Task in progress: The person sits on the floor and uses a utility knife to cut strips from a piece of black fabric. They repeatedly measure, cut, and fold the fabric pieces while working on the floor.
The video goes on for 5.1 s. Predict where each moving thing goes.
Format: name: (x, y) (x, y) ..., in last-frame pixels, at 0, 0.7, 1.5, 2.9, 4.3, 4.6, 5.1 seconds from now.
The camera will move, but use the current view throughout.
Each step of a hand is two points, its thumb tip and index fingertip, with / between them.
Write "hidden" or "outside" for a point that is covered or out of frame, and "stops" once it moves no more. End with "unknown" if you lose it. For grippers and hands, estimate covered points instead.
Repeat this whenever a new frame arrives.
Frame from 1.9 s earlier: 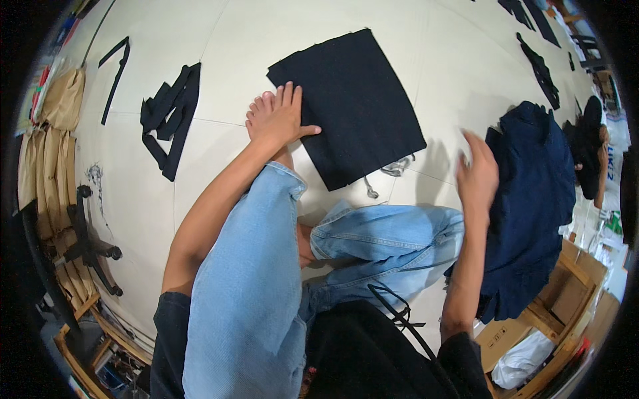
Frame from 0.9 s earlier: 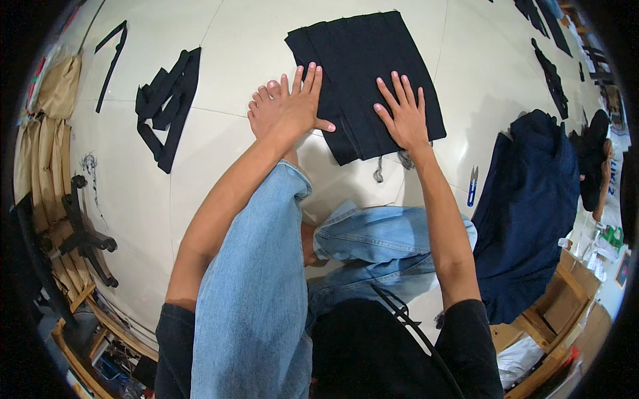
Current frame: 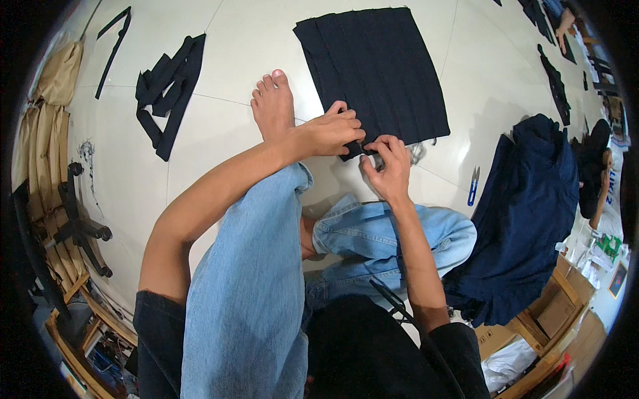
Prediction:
black thread: hidden hidden hidden (387, 157) (380, 218) (403, 155) (389, 149)
left hand: (345, 151)/(355, 143) (344, 153)/(347, 151) (353, 150)/(379, 133) (356, 168)/(381, 156) (353, 161)/(390, 145) (375, 181)/(369, 175) (366, 156)/(381, 147)
right hand: (369, 158)/(370, 149) (371, 158)/(373, 154) (375, 172)/(376, 168) (388, 161)/(388, 157) (408, 276)/(394, 283) (422, 138)/(421, 134) (374, 149)/(375, 138)

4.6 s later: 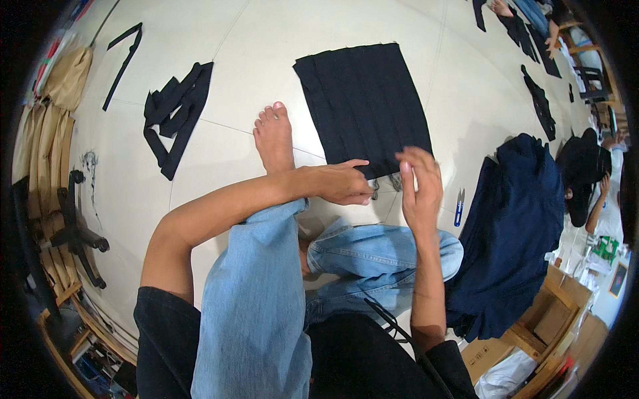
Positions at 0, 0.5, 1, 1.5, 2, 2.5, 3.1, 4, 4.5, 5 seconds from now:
black thread: (389, 180) (377, 175) (363, 195) (394, 262) hidden hidden (391, 242) (420, 285) (435, 310) (424, 255)
left hand: (365, 204)/(360, 199) (357, 182)/(371, 173) (339, 148)/(356, 104) unknown
right hand: (405, 163)/(405, 160) (363, 174)/(365, 164) (366, 197)/(364, 198) (401, 271)/(402, 267) (439, 338)/(437, 337) (434, 190)/(422, 161) (401, 247)/(393, 253) (437, 328)/(429, 332) (453, 319)/(436, 318) (426, 269)/(420, 282)

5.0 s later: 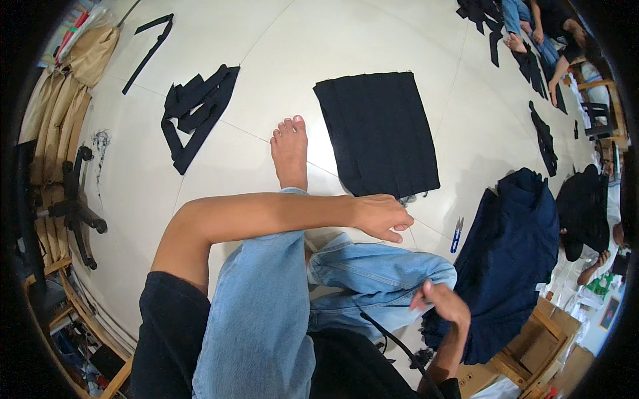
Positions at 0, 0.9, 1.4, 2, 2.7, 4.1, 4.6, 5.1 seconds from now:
black thread: (419, 274) (382, 238) hidden hidden (416, 286) hidden hidden (437, 323)
right hand: (420, 287)/(413, 300) (387, 260)/(385, 242) (403, 339)/(400, 321) (439, 363)/(445, 349) (428, 302)/(397, 319) (420, 351)/(422, 336) (431, 387)/(431, 382) (447, 323)/(425, 320)

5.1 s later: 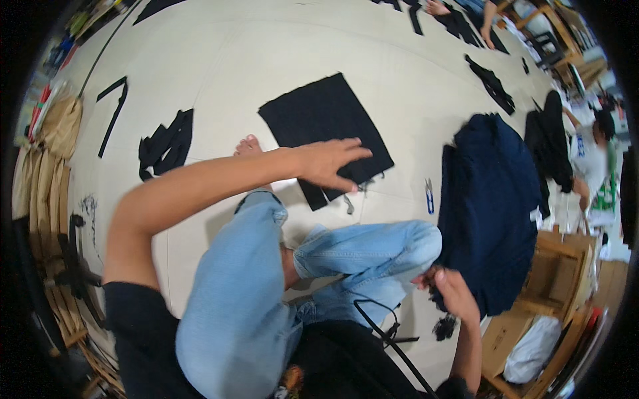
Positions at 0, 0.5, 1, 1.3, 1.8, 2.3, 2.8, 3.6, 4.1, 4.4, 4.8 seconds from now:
black fabric strip: hidden hidden hidden hidden hidden hidden (295, 163) (285, 170) (284, 170) (287, 169) (285, 164)
blue thread snips: (429, 197) (429, 197) (429, 197) (429, 197) (429, 197) (429, 197) (429, 197) (429, 197) (429, 197) (424, 189) (420, 180)
black thread: (431, 278) (442, 211) (387, 210) (362, 198) (406, 253) hidden hidden hidden hidden hidden hidden
left hand: (353, 192)/(370, 153) (408, 227)/(404, 224) (379, 212)/(388, 195) (344, 175)/(349, 175) (356, 229)/(370, 205) (318, 240)/(317, 230) (295, 228)/(304, 214) (264, 129)/(260, 116) (266, 135)/(262, 117) (270, 130)/(264, 118) (268, 124)/(263, 121)
right hand: (439, 273)/(420, 280) (479, 210)/(442, 186) (409, 216)/(384, 194) (393, 231)/(375, 218) (407, 259)/(408, 252) (461, 340)/(469, 337) (420, 282)/(424, 272) (308, 222)/(320, 213) (336, 171)/(339, 163) (418, 195)/(429, 187) (414, 177)/(421, 176)

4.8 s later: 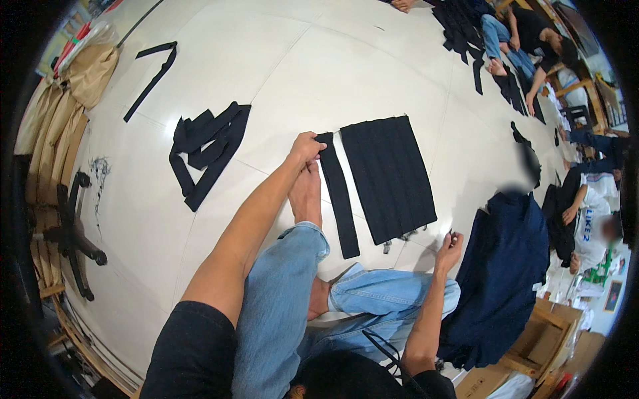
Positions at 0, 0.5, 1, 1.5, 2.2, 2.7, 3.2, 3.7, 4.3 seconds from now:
black fabric strip: (339, 196) (343, 199) (344, 196) (346, 197) (261, 72) (181, 126) (192, 140) (203, 134) (203, 134)
blue thread snips: (452, 238) (349, 172) (342, 149) (343, 148) (393, 255) (390, 256) (401, 252) (420, 211) (448, 215)
left hand: (325, 145)/(318, 139) (325, 144)/(322, 145) (325, 144)/(322, 146) (330, 146)/(327, 147) (237, 55)/(231, 47) (136, 71)/(137, 61) (219, 124)/(210, 114) (357, 214)/(367, 195) (365, 232)/(368, 219)
right hand: (447, 234)/(452, 234) (349, 149)/(337, 165) (346, 140)/(343, 158) (346, 134)/(345, 152) (390, 257)/(382, 260) (385, 257)/(381, 263) (397, 251)/(392, 261) (414, 207)/(415, 197) (442, 217)/(447, 212)

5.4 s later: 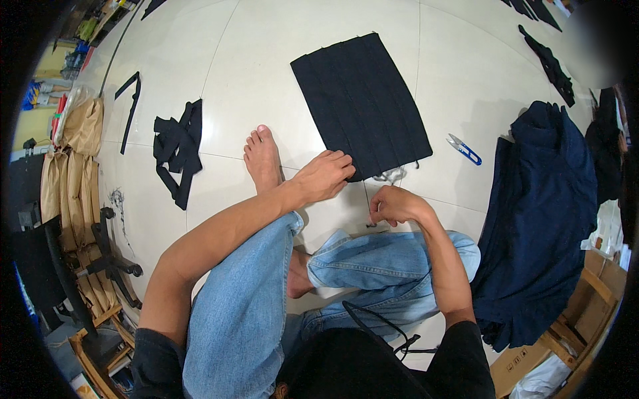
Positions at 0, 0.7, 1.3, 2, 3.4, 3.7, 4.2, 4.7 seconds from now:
black thread: (370, 221) (380, 213) (378, 212) (371, 203) (376, 244) (379, 248) (387, 217) (382, 213)
left hand: (343, 184)/(346, 176) (341, 181)/(346, 174) (364, 208)/(370, 193) (374, 243)/(374, 237) unknown
right hand: (374, 221)/(379, 220) (391, 226)/(396, 226) (386, 227)/(391, 227) (362, 180)/(359, 190) (394, 288)/(393, 285) (400, 305)/(395, 302) (444, 167)/(424, 158) (396, 226)/(386, 229)

